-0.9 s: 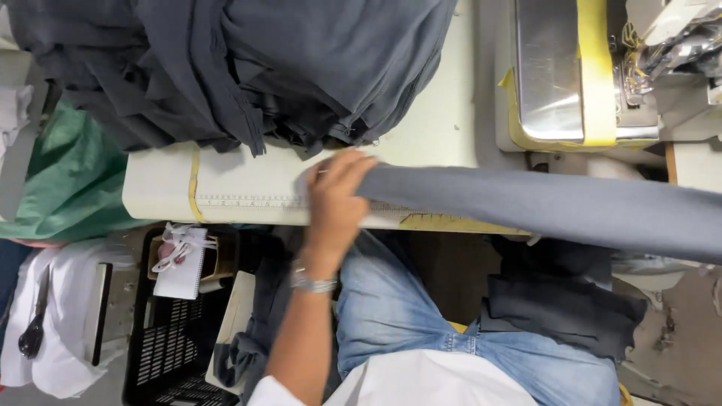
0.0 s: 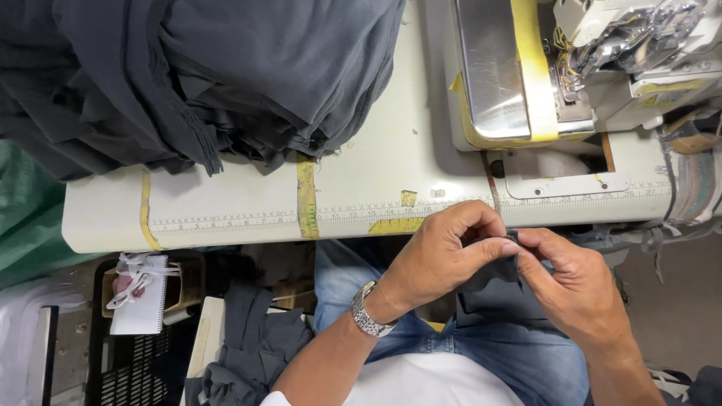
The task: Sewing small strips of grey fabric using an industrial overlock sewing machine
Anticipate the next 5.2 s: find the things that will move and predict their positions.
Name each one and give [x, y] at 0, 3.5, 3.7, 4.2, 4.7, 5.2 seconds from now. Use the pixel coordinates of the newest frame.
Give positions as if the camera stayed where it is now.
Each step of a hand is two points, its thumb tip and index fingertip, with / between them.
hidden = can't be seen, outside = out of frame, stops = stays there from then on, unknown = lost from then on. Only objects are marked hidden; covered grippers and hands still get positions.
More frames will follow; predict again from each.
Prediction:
stack of grey fabric strips: hidden outside outside [70, 238] [423, 241] [418, 208]
left hand: [515, 244]/[497, 245] [156, 106]/[71, 46] [73, 73]/[31, 11] unknown

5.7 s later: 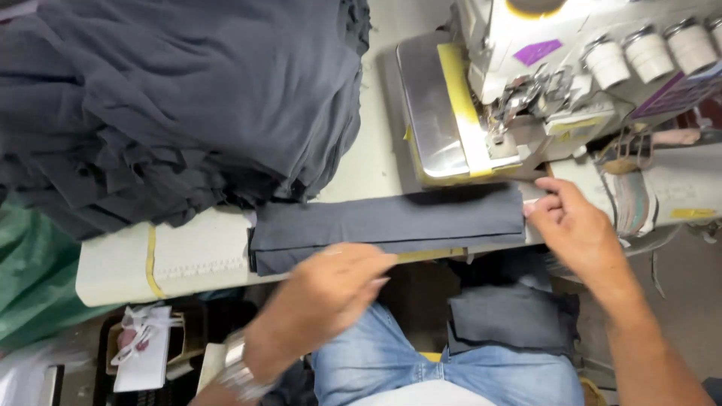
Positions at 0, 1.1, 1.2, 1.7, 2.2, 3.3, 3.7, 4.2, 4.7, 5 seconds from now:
grey fabric strip: [389, 220] [383, 222] [387, 220] [417, 226] [485, 297] [475, 299] [483, 183] [462, 148] [418, 81] [496, 280]
left hand: [375, 278]/[390, 257] [500, 217]/[505, 217] [499, 223]/[505, 215] [221, 240]/[232, 209] [476, 266]/[477, 266] [474, 277]/[470, 264] [495, 157]/[493, 159] [471, 115]/[468, 111] [418, 44]/[415, 55] [517, 264]/[524, 238]
right hand: [530, 210]/[538, 186] [548, 223]/[534, 222] [521, 217]/[516, 223] [580, 211]/[583, 214] [502, 271]/[499, 275] [495, 283]/[483, 276] [522, 181]/[526, 170] [505, 154]/[515, 156] [527, 195]/[535, 185] [510, 267]/[500, 238]

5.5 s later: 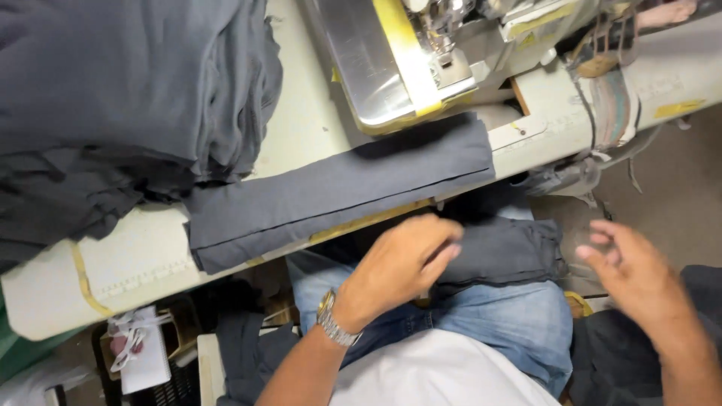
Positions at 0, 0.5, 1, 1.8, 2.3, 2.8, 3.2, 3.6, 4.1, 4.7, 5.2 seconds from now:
grey fabric strip: [342, 183] [342, 186] [408, 161] [454, 255] [436, 253] [433, 119] [425, 99] [314, 46] [461, 190] [483, 270] [483, 270]
left hand: [454, 252]/[457, 238] [468, 162]/[474, 165] [284, 215]/[291, 164] [445, 224]/[438, 227] [445, 239]/[433, 230] [441, 83]/[442, 84] [429, 55]/[428, 61] outside [455, 166]/[465, 147] [469, 224]/[468, 213] [462, 169]/[466, 171]
right hand: [580, 255]/[587, 229] [537, 189]/[523, 179] [523, 134]/[544, 115] [475, 224]/[467, 214] [465, 243]/[456, 236] [480, 106]/[487, 92] [470, 90]/[479, 86] [464, 72]/[481, 85] [476, 200]/[489, 132] [569, 243]/[572, 218] [528, 181]/[513, 175]

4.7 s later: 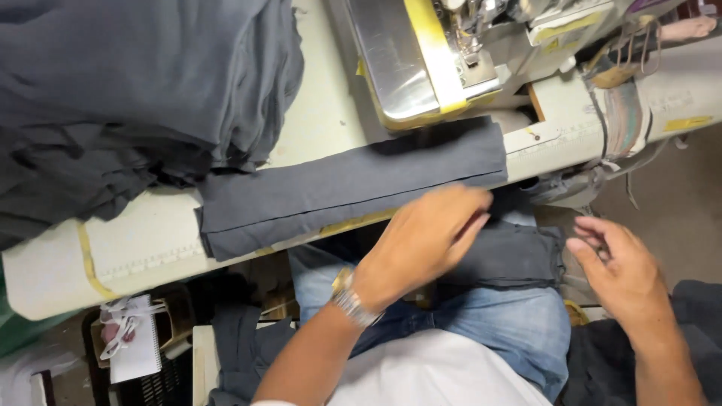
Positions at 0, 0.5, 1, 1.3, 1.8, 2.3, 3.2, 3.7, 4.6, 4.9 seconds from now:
grey fabric strip: [354, 179] [353, 185] [405, 170] [334, 193] [446, 240] [429, 249] [448, 112] [401, 36] [500, 266] [488, 278]
left hand: [479, 222]/[478, 212] [476, 168]/[479, 170] [319, 206]/[323, 153] [145, 223]/[120, 223] [436, 214]/[442, 216] [433, 225]/[422, 229] [459, 67]/[455, 69] [413, 1]/[408, 0] [442, 287]/[441, 274] [485, 189]/[482, 174]
right hand: [571, 248]/[575, 224] [539, 183]/[523, 177] [513, 131]/[531, 171] [522, 160]/[544, 190] [468, 218]/[456, 208] [463, 227]/[456, 226] [487, 100]/[495, 90] [484, 80]/[498, 91] [547, 267]/[550, 260] [564, 241]/[565, 213]

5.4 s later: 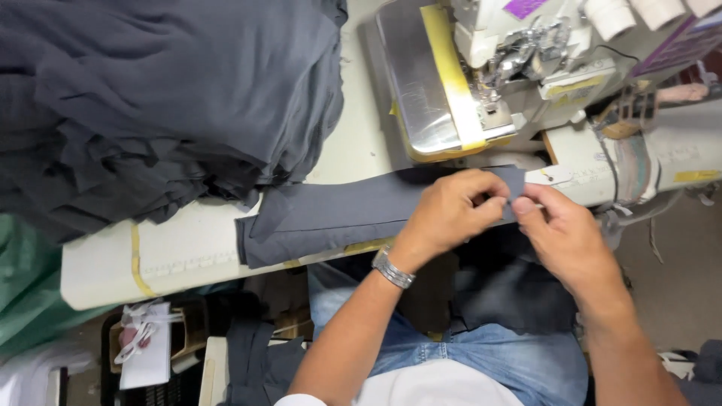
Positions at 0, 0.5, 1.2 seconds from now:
grey fabric strip: [386, 203] [429, 210] [479, 262]
left hand: [494, 203]/[500, 201] [225, 226]/[225, 215] [459, 252]/[462, 244]
right hand: [522, 199]/[521, 203] [560, 207]/[567, 197] [496, 236]/[490, 232]

